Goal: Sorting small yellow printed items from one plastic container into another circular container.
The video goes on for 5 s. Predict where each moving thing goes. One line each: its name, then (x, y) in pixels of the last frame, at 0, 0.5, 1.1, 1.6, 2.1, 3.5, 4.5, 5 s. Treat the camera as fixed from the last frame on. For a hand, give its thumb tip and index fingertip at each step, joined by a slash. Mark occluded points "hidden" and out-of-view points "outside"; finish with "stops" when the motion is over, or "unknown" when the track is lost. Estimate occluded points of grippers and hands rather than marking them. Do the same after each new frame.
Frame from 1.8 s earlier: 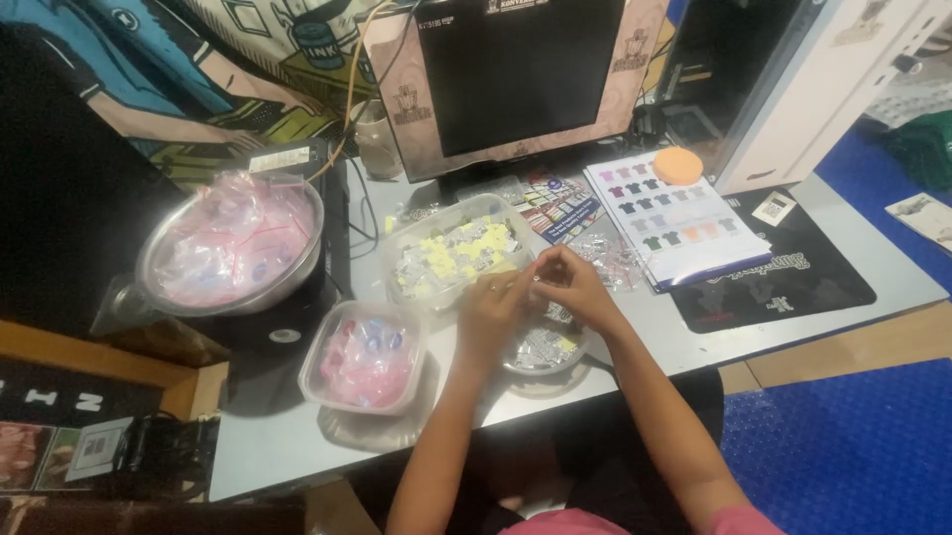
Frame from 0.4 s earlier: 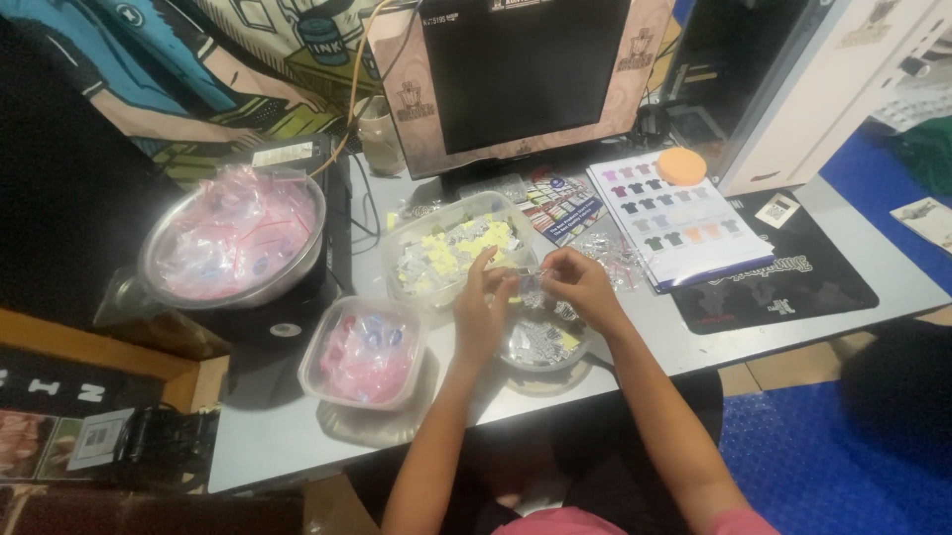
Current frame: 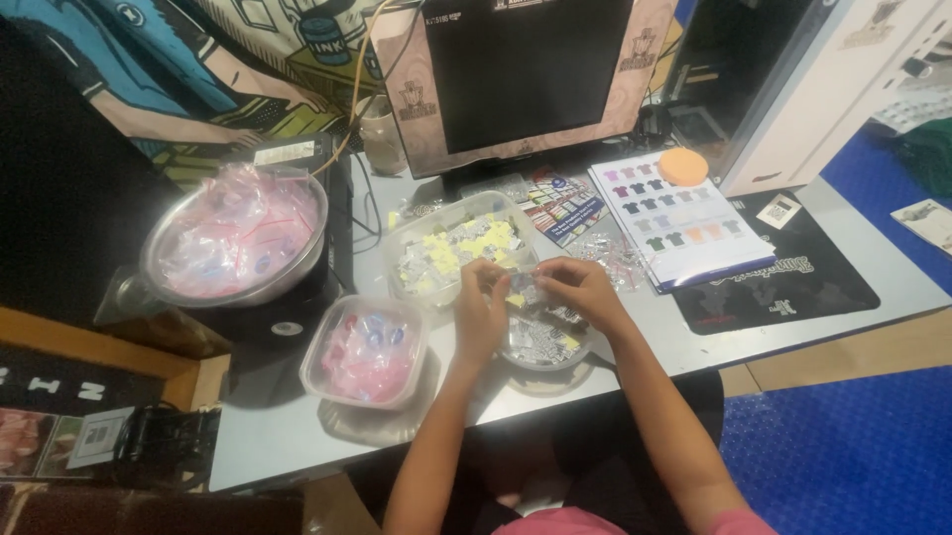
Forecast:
small clear zip bag: (524, 285) (529, 284) (526, 284) (525, 278) (626, 245) hidden hidden hidden
left hand: (507, 277)/(495, 267) (515, 277)/(488, 254) (512, 273)/(496, 255) (516, 278)/(503, 259) (519, 282)/(509, 269) (404, 363)/(382, 364) (446, 313)/(445, 326) (510, 286)/(507, 297)
right hand: (531, 286)/(528, 276) (534, 282)/(534, 272) (533, 285)/(530, 275) (536, 274)/(536, 266) (623, 236)/(633, 223) (551, 310)/(548, 309) (533, 317)/(533, 314) (517, 303)/(517, 302)

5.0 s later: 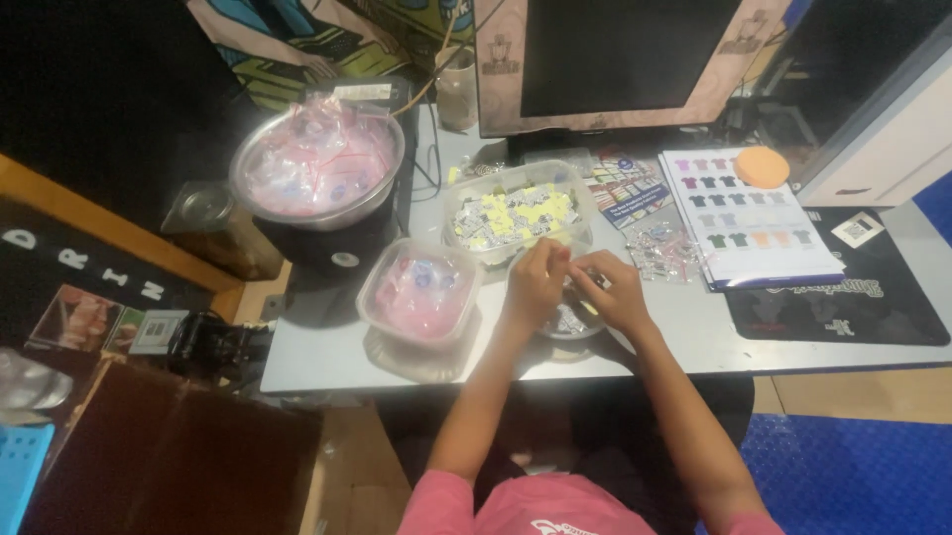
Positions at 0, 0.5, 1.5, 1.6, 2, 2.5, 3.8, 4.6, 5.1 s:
small clear zip bag: (562, 267) (571, 268) (587, 276) (589, 275) (592, 271) (568, 269) (597, 262) (597, 268) (590, 265)
left hand: (569, 250)/(561, 262) (565, 253)/(562, 250) (591, 278)/(588, 279) (592, 278)/(587, 283) (586, 279)/(589, 275) (562, 252)/(554, 231) (607, 290)/(612, 257) (612, 286)/(623, 265) (600, 277)/(587, 242)
right hand: (569, 270)/(569, 269) (598, 262)/(615, 248) (591, 272)/(592, 273) (594, 271)/(597, 272) (595, 271)/(601, 265) (583, 276)/(586, 270) (592, 276)/(595, 265) (593, 287)/(595, 259) (608, 267)/(602, 253)

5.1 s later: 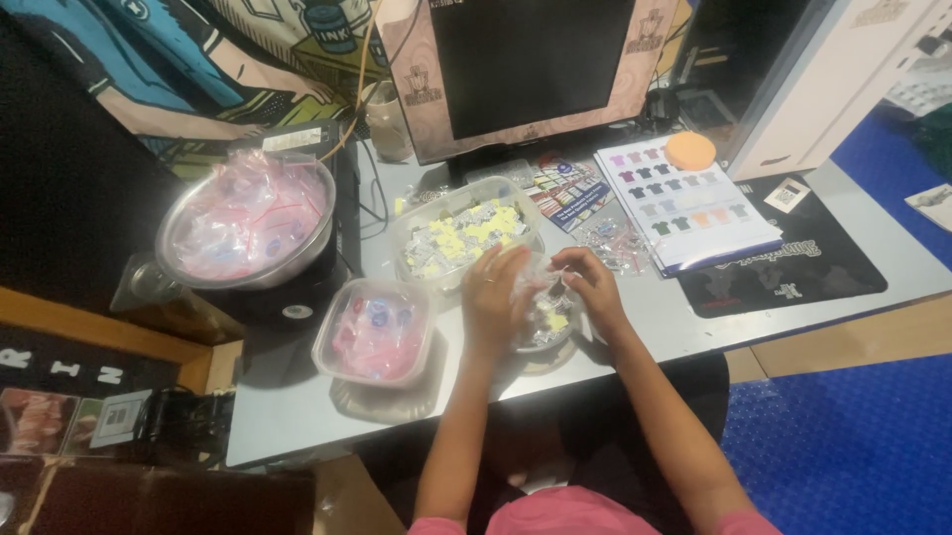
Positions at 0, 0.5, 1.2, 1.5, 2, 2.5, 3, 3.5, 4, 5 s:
small clear zip bag: (538, 276) (508, 269) (523, 269) (529, 271) (534, 278) (539, 278) (544, 281) (546, 279) (537, 265) (529, 259)
left hand: (548, 288)/(530, 255) (516, 275)/(489, 249) (523, 280)/(505, 250) (535, 288)/(525, 255) (546, 295)/(533, 260) (545, 293)/(536, 261) (553, 301)/(543, 266) (547, 292)/(546, 267) (543, 274)/(545, 256) (543, 271)/(537, 243)
right hand: (557, 275)/(550, 261) (535, 322)/(541, 305) (548, 276)/(552, 271) (558, 267)/(561, 264) (551, 281)/(551, 272) (553, 281)/(554, 275) (553, 284)/(556, 278) (548, 288)/(553, 278) (536, 273)/(539, 259) (527, 268)/(526, 257)

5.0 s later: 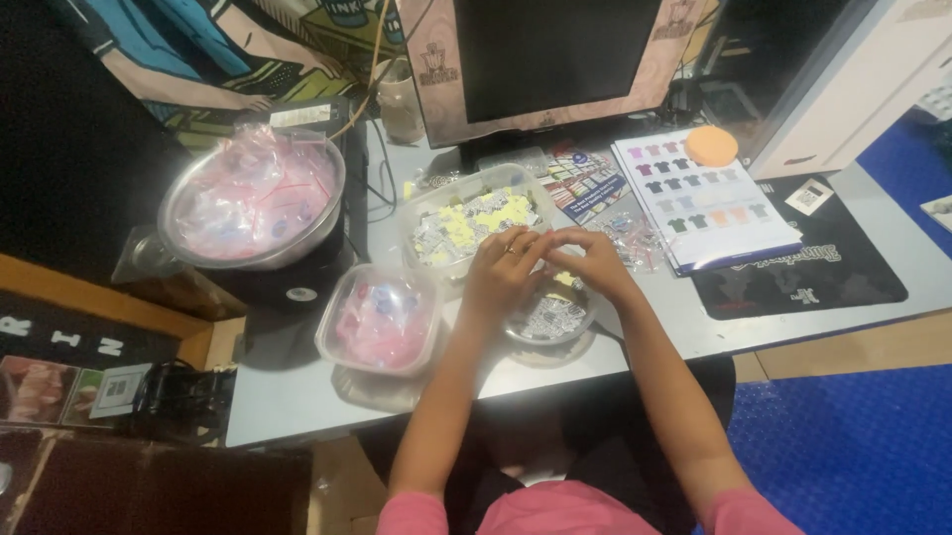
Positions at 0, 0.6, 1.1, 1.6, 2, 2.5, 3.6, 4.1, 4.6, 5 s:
small clear zip bag: (543, 251) (525, 239) (522, 241) (535, 241) (534, 251) (538, 251) stops
left hand: (557, 265)/(553, 236) (516, 245)/(495, 211) (521, 251)/(506, 218) (536, 256)/(520, 224) (546, 261)/(529, 226) (547, 262)/(534, 230) (548, 267)/(535, 233) (555, 264)/(551, 238) (549, 259)/(546, 234) (557, 273)/(551, 241)
right hand: (540, 261)/(539, 250) (547, 257)/(546, 249) (546, 268)/(551, 260) (553, 235)/(560, 222) (544, 250)/(544, 241) (544, 254)/(546, 243) (544, 253)/(543, 242) (540, 256)/(540, 241) (537, 257)/(543, 248) (544, 262)/(550, 256)

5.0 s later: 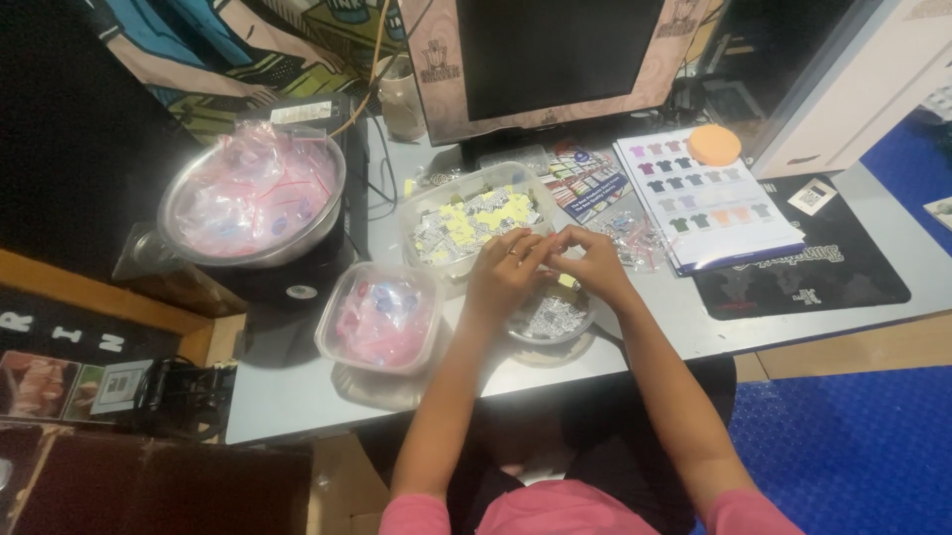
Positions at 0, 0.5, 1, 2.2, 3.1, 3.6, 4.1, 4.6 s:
small clear zip bag: (543, 253) (536, 248) (538, 250) (538, 249) (532, 246) (539, 255) (519, 240) (532, 242)
left hand: (558, 272)/(552, 239) (529, 245)/(514, 209) (522, 237)/(513, 226) (524, 240)/(514, 225) (511, 237)/(498, 212) (559, 270)/(548, 235) (526, 245)/(500, 212) (536, 256)/(519, 224)
right hand: (545, 260)/(551, 254) (547, 244)/(548, 237) (547, 243)/(551, 234) (544, 253)/(542, 239) (546, 245)/(547, 236) (539, 256)/(542, 246) (545, 262)/(554, 262) (558, 226)/(564, 226)

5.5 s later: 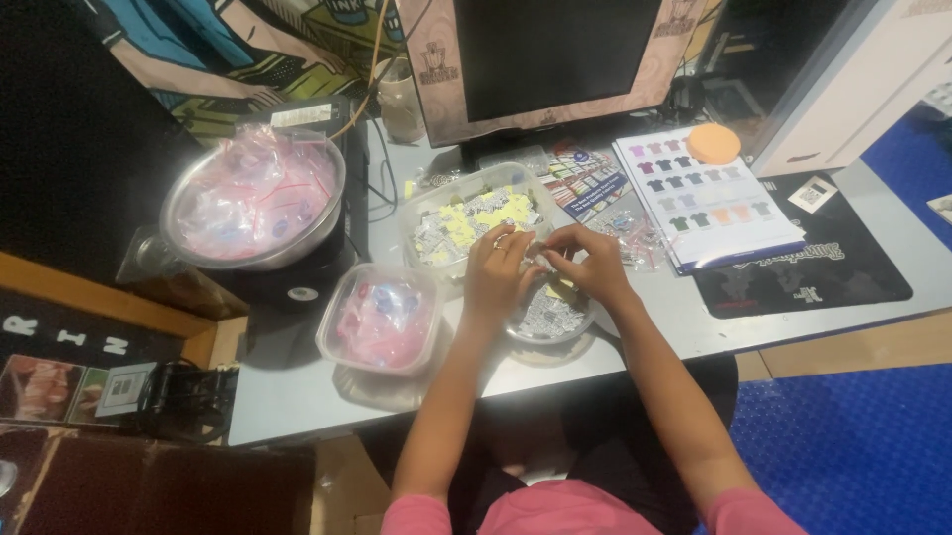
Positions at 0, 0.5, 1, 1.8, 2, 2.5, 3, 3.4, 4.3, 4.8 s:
left hand: (550, 267)/(531, 235) (550, 263)/(539, 237) (553, 256)/(544, 239) (538, 251)/(547, 238) (543, 253)/(552, 240) (545, 250)/(553, 235) (553, 261)/(554, 241) (561, 267)/(551, 237) (521, 243)/(503, 219) (532, 244)/(516, 224)

